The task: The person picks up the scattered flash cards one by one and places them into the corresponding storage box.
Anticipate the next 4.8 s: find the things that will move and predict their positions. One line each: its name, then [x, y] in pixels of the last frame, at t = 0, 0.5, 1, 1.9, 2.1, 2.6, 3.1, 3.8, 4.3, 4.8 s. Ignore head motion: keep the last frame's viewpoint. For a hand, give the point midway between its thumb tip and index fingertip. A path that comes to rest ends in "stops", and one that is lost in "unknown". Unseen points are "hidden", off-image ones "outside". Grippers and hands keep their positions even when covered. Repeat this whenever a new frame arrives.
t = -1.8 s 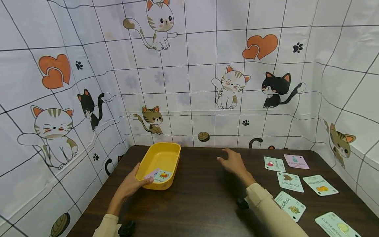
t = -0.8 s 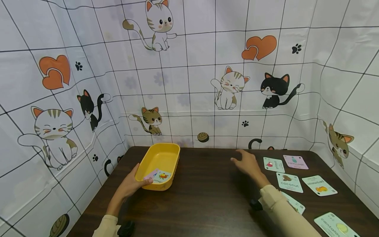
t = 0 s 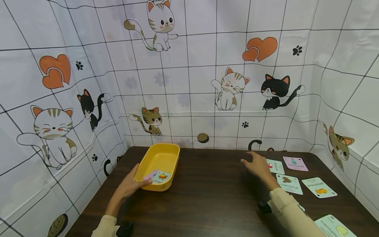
pale green flash card with red fruit picture: [275, 167] [275, 167] [275, 167] [275, 167] [275, 167] [272, 164] [273, 165] [271, 162] [268, 161] [264, 159]
right hand: [246, 156] [252, 157] [260, 159] [273, 168] [273, 168] [278, 169] [281, 170] [281, 161] [278, 159] [272, 156]

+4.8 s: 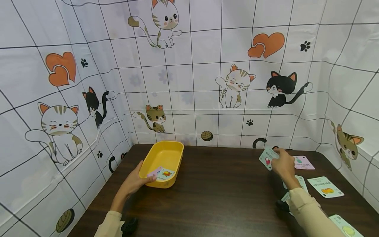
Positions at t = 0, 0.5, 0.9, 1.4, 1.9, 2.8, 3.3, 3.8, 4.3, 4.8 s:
pale green flash card with red fruit picture: [269, 158] [264, 157] [259, 156] [253, 155] [248, 153] [236, 150] [231, 150] [224, 149] [219, 150] [215, 149]
right hand: [277, 155] [271, 154] [266, 152] [259, 150] [254, 149] [243, 146] [237, 146] [231, 145] [226, 145] [222, 145]

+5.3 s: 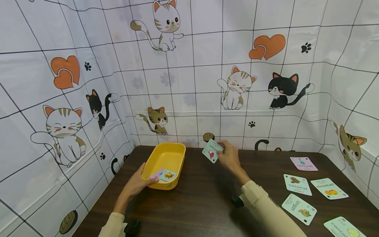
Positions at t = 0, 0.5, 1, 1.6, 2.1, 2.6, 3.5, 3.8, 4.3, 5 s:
pale green flash card with red fruit picture: [213, 151] [207, 152] [201, 154] [195, 154] [188, 157] [183, 158] [176, 160] [173, 162] [169, 166] [166, 170]
right hand: [219, 147] [213, 148] [207, 150] [201, 150] [193, 152] [188, 152] [181, 155] [178, 156] [173, 161] [169, 164]

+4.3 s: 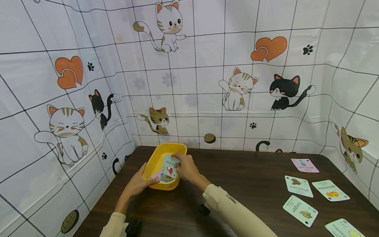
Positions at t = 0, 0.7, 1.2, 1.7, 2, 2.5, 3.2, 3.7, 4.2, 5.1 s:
pale green flash card with red fruit picture: [171, 167] [167, 170] [166, 172] [165, 176] stops
right hand: [174, 161] [170, 165] [169, 167] [168, 168] [171, 166] [182, 161] [195, 159] [205, 158] [215, 158] [233, 158]

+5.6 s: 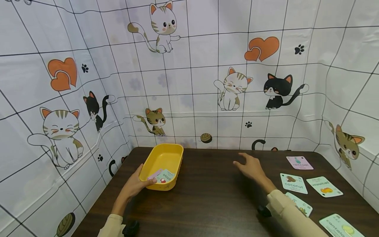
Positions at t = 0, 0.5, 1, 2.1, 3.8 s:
right hand: [238, 157] [250, 157] [264, 159] [282, 170] [299, 179]

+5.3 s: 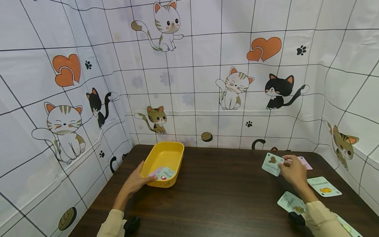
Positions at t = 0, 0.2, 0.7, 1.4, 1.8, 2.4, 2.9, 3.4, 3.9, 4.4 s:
pale green coconut flash card: [273, 165] [268, 162] [259, 160] [249, 158] [241, 157] [230, 157] [223, 156] [215, 158] [209, 158] [207, 158]
right hand: [283, 161] [278, 159] [268, 156] [258, 155] [249, 153] [238, 153] [231, 153] [223, 155] [218, 154] [215, 153]

